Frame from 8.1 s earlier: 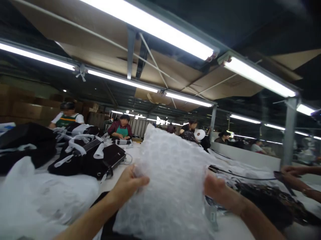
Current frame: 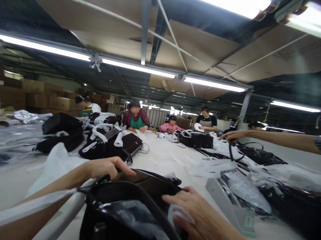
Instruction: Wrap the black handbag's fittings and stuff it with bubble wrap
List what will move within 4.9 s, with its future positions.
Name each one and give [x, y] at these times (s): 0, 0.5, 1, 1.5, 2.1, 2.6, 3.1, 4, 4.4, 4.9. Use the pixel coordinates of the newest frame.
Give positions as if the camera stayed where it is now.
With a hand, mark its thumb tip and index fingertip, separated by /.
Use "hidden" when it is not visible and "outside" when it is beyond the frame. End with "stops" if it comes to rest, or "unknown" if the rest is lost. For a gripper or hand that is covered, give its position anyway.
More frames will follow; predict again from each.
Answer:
bubble wrap sheet: [140, 217] [149, 180] [170, 178] [175, 186] [172, 186] [170, 185] [143, 192] stops
black handbag: [133, 210] [141, 197] [147, 195] [148, 197] [148, 199] [144, 195] [140, 197] [133, 200] [135, 202] [141, 209]
white paper sleeve: [33, 207] [33, 207] [33, 207] [33, 207] [33, 207] [33, 207] [96, 152] [113, 156] [114, 150] [123, 158]
right hand: [170, 213]/[162, 206] [164, 172]/[170, 183] [184, 200]/[177, 181] [193, 198]/[186, 194] [194, 199]/[186, 192] [190, 190]/[185, 191] [153, 170]/[152, 177] [112, 159]/[116, 167] [111, 163]/[118, 172] [128, 176]/[132, 182]

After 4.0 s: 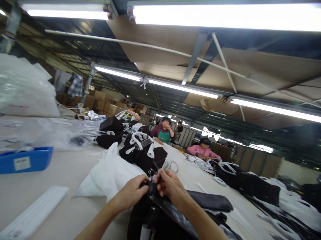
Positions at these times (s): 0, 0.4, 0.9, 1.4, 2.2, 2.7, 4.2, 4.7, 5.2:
black handbag: [173, 220] [175, 224] [181, 237] [192, 236] [197, 239] [198, 239] outside outside [193, 239]
white paper sleeve: [165, 167] [165, 161] [168, 171] [163, 157] [176, 160] [173, 161] [180, 162] [180, 170] [196, 190]
left hand: [147, 189]/[150, 187] [147, 184]/[148, 193] [149, 183]/[149, 194] [166, 202]/[176, 200] [159, 198]/[159, 191] [162, 193]/[157, 200] [157, 194]/[153, 190] [152, 186]/[147, 183] [159, 187]/[162, 193]
right hand: [159, 168]/[157, 177] [159, 172]/[160, 183] [169, 191]/[174, 200] [166, 172]/[169, 182] [177, 177]/[182, 188] [172, 176]/[178, 188] [182, 182]/[182, 195] [186, 194]/[193, 209] [180, 194]/[175, 189]

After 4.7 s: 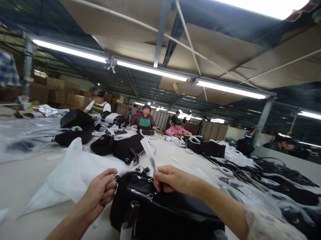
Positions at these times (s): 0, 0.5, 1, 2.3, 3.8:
black handbag: [166, 213] [158, 211] [156, 203] [155, 210] [148, 206]
white paper sleeve: [149, 153] [163, 167] [129, 153] [167, 153] hidden
left hand: [118, 178]/[116, 175] [126, 176]/[132, 180] [132, 169]/[134, 177] [128, 164]/[130, 168] [184, 203]/[186, 196]
right hand: [149, 175]/[158, 186] [146, 177]/[142, 173] [143, 174]/[142, 175] [156, 184]/[150, 188] outside/[203, 201]

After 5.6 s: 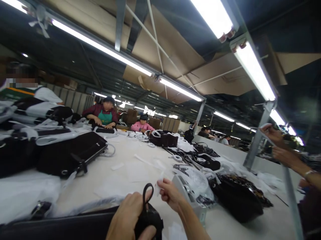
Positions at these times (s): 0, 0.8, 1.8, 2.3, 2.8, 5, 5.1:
black handbag: [93, 228] outside outside [87, 239] outside [91, 236] [88, 236]
white paper sleeve: [160, 187] [183, 209] [205, 202] [211, 203] [215, 218] [166, 237] [174, 220]
left hand: [143, 227]/[151, 193] [151, 229]/[153, 190] [140, 225]/[143, 201] [166, 218]/[169, 211] [173, 213]/[180, 202] [159, 232]/[169, 201] [156, 215]/[166, 196]
right hand: [154, 179]/[157, 185] [153, 217]/[154, 219] [189, 197]/[183, 200] [201, 215]/[185, 193] [211, 226]/[200, 213] [164, 233]/[161, 230] [176, 226]/[171, 221]

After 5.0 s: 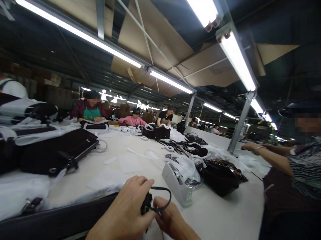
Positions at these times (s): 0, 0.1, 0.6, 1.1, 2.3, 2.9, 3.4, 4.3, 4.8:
black handbag: [80, 223] [77, 224] [73, 224] [76, 221] [79, 217] [92, 215] [106, 207] stops
white paper sleeve: [156, 217] [164, 202] [177, 208] [180, 192] [185, 190] [181, 186] [186, 168] [178, 173] [182, 179]
left hand: [146, 212]/[156, 185] [144, 198]/[154, 181] [141, 186]/[149, 185] [146, 190]/[149, 192] [152, 197]/[156, 196] [158, 198]/[165, 192] [164, 186]/[166, 191] [167, 187]/[164, 203] [167, 187]/[165, 204]
right hand: [155, 214]/[152, 212] [165, 206]/[161, 203] [168, 208]/[161, 192] [172, 189]/[173, 185] [171, 202]/[165, 174] [163, 182]/[162, 186] [184, 171]/[178, 173] [177, 173]/[179, 182] [179, 180]/[184, 191]

